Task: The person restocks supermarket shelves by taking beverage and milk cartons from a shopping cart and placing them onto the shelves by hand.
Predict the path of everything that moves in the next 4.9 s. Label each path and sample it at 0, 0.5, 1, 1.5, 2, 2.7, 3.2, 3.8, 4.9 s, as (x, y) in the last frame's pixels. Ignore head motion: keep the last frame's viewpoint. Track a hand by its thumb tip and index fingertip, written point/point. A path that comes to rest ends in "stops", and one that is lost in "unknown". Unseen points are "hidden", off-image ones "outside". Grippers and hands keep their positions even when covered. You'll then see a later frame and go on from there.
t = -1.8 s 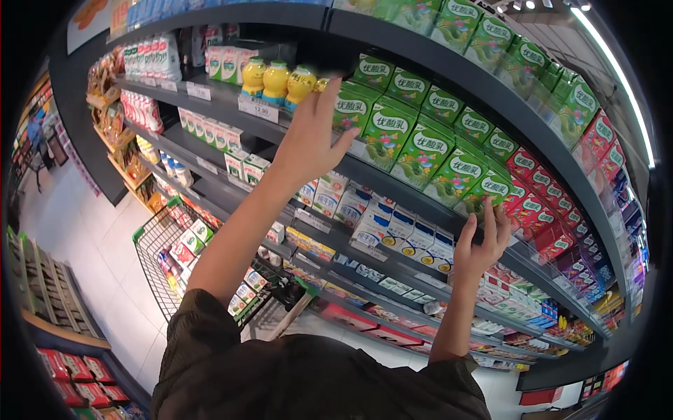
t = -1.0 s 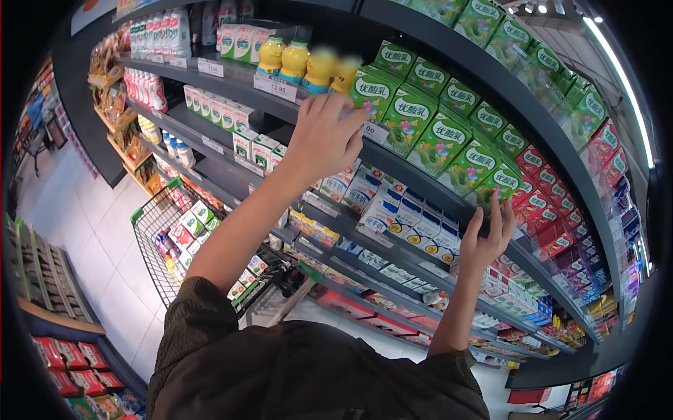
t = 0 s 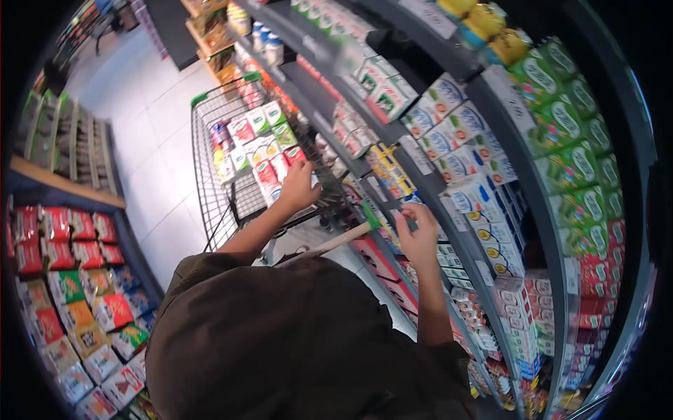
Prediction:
red strawberry yogurt drink carton: (265, 174) (265, 174) (265, 171) (268, 164) (276, 169) (318, 171) (460, 279) hidden hidden
left hand: (318, 184)/(313, 168) (285, 215)/(276, 214) (274, 173)/(262, 174) (280, 166)/(276, 169) (268, 164)/(255, 163) (319, 177)/(303, 160) (436, 279)/(441, 230) unknown
right hand: (396, 218)/(404, 208) (349, 203)/(359, 191) (356, 205)/(361, 193) (358, 206)/(362, 194) (356, 207)/(363, 195) (358, 218)/(371, 204) (442, 291)/(471, 269) (466, 326)/(471, 317) (418, 321)/(419, 312)

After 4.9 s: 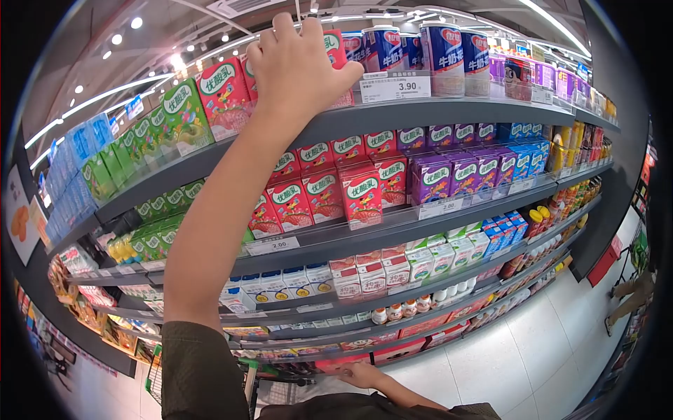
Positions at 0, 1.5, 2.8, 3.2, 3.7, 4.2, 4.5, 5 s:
white and blue milk carton: (229, 400) (229, 400) (233, 397) (232, 397) (198, 350) (212, 299) (220, 300) (222, 300)
left hand: (348, 64)/(307, 35) (232, 400)/(231, 405) (234, 390)/(226, 397) (227, 393)/(220, 397) (203, 354)/(184, 343) (222, 306)/(199, 290) (229, 308)/(209, 290) (209, 337)/(191, 329)
right hand: (337, 379)/(339, 372) (253, 383)/(252, 381) (241, 386)/(246, 382) (241, 386)/(248, 382) stops

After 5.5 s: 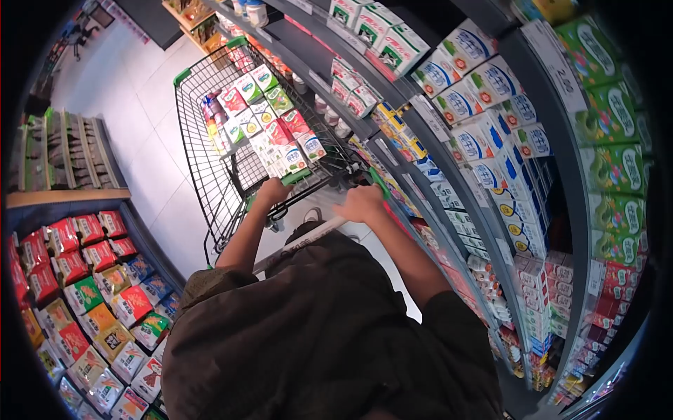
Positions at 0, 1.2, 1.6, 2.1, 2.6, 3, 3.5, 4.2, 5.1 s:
white and blue milk carton: (293, 159) (294, 156) (279, 165) (296, 162) (346, 202) (345, 202) (345, 200) (344, 200) (436, 201)
left hand: (291, 188)/(279, 187) (297, 153)/(286, 155) (277, 162)/(276, 166) (303, 171)/(286, 164) (300, 275)/(293, 268) (300, 265)/(294, 259) (295, 271)/(291, 266) (280, 274)/(278, 272) (433, 213)/(435, 169)
right hand: (336, 206)/(355, 204) (334, 202)/(353, 202) (335, 203)/(352, 202) (331, 202)/(343, 187) (338, 222)/(343, 198) (338, 221)/(345, 199) (339, 221)/(345, 202) (339, 220)/(346, 202) (399, 214)/(404, 188)

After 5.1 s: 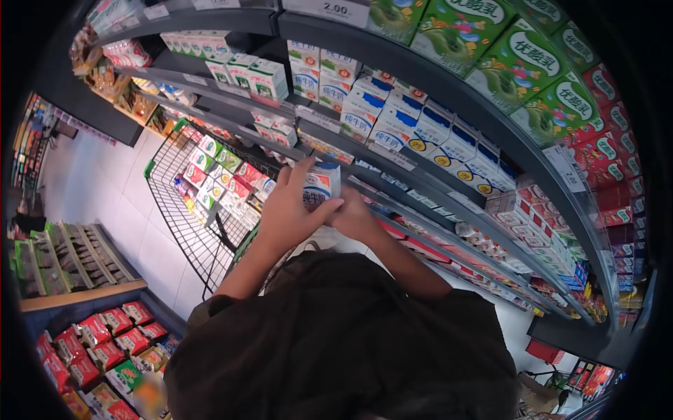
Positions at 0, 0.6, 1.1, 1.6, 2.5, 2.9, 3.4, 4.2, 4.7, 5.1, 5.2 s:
white and blue milk carton: (321, 186) (320, 97) (319, 92) (331, 98) stops
left hand: (328, 197)/(309, 160) (335, 115)/(306, 76) (335, 108)/(311, 69) (342, 117)/(322, 82) (244, 243)/(242, 247) (95, 345)/(167, 366) outside unknown
right hand: (310, 212)/(310, 189) (350, 219)/(352, 206) (325, 239)/(326, 229) (304, 230)/(309, 221) (291, 215)/(302, 215) (292, 217)/(303, 215) (293, 217)/(305, 215) (296, 216)/(305, 215) (296, 216)/(306, 215) (291, 217)/(301, 217) (289, 218)/(298, 217)

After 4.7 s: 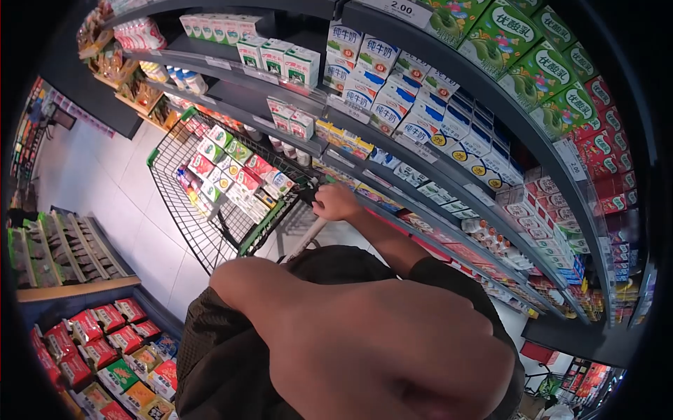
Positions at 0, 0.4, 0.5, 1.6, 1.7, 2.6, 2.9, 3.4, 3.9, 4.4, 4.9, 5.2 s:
white and blue milk carton: (280, 184) (280, 184) (280, 184) (278, 181) (278, 182) (323, 182) (403, 174) (431, 191) (393, 159) (329, 63) (335, 72) (338, 73)
left hand: (486, 372)/(442, 383) (359, 216)/(370, 213) (339, 203)/(349, 197) (280, 178)/(280, 184) (277, 180)/(277, 187) (304, 180)/(311, 189) (342, 158)/(350, 153) (430, 179)/(415, 168) (406, 162)/(385, 115) (350, 65)/(319, 40) (356, 71)/(336, 59) (347, 79)/(343, 66)
right hand: (316, 205)/(325, 204) (312, 206)/(321, 206) (309, 207)/(318, 206) (316, 205)/(322, 200) (316, 205)/(322, 200) (338, 174)/(310, 174) (433, 160)/(377, 155) (440, 188)/(411, 179) (393, 213)/(391, 186) (381, 212)/(379, 215) (358, 207)/(353, 216) (356, 205)/(353, 214)

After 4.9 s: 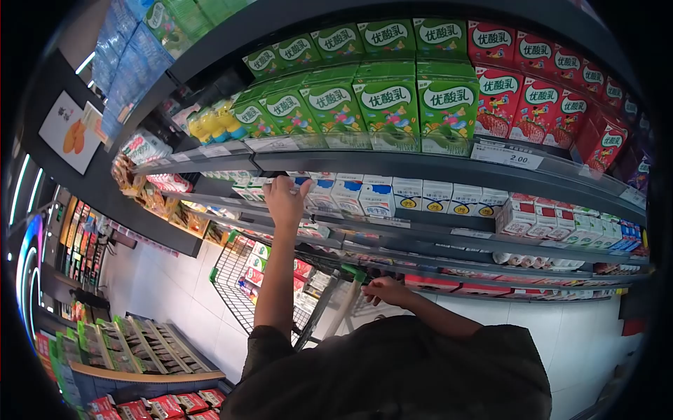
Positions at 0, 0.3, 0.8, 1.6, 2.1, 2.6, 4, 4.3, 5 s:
red strawberry yogurt drink carton: (294, 282) (294, 282) (294, 282) (294, 282) (294, 282) (295, 279) (319, 277) (404, 274) (603, 273)
left hand: (309, 184)/(290, 183) (303, 195)/(294, 188) (299, 204)/(291, 187) (309, 324)/(309, 327) (306, 288)/(306, 292) (302, 274)/(297, 284) (322, 279)/(313, 269) (404, 280)/(390, 256) (567, 297)/(580, 252)
right hand: (361, 287)/(364, 295) (358, 287)/(361, 294) (354, 290)/(358, 296) (334, 303)/(350, 295) (333, 310)/(354, 295) (331, 309)/(350, 294) (334, 271)/(339, 265) (403, 274)/(394, 261) (535, 270)/(492, 277)

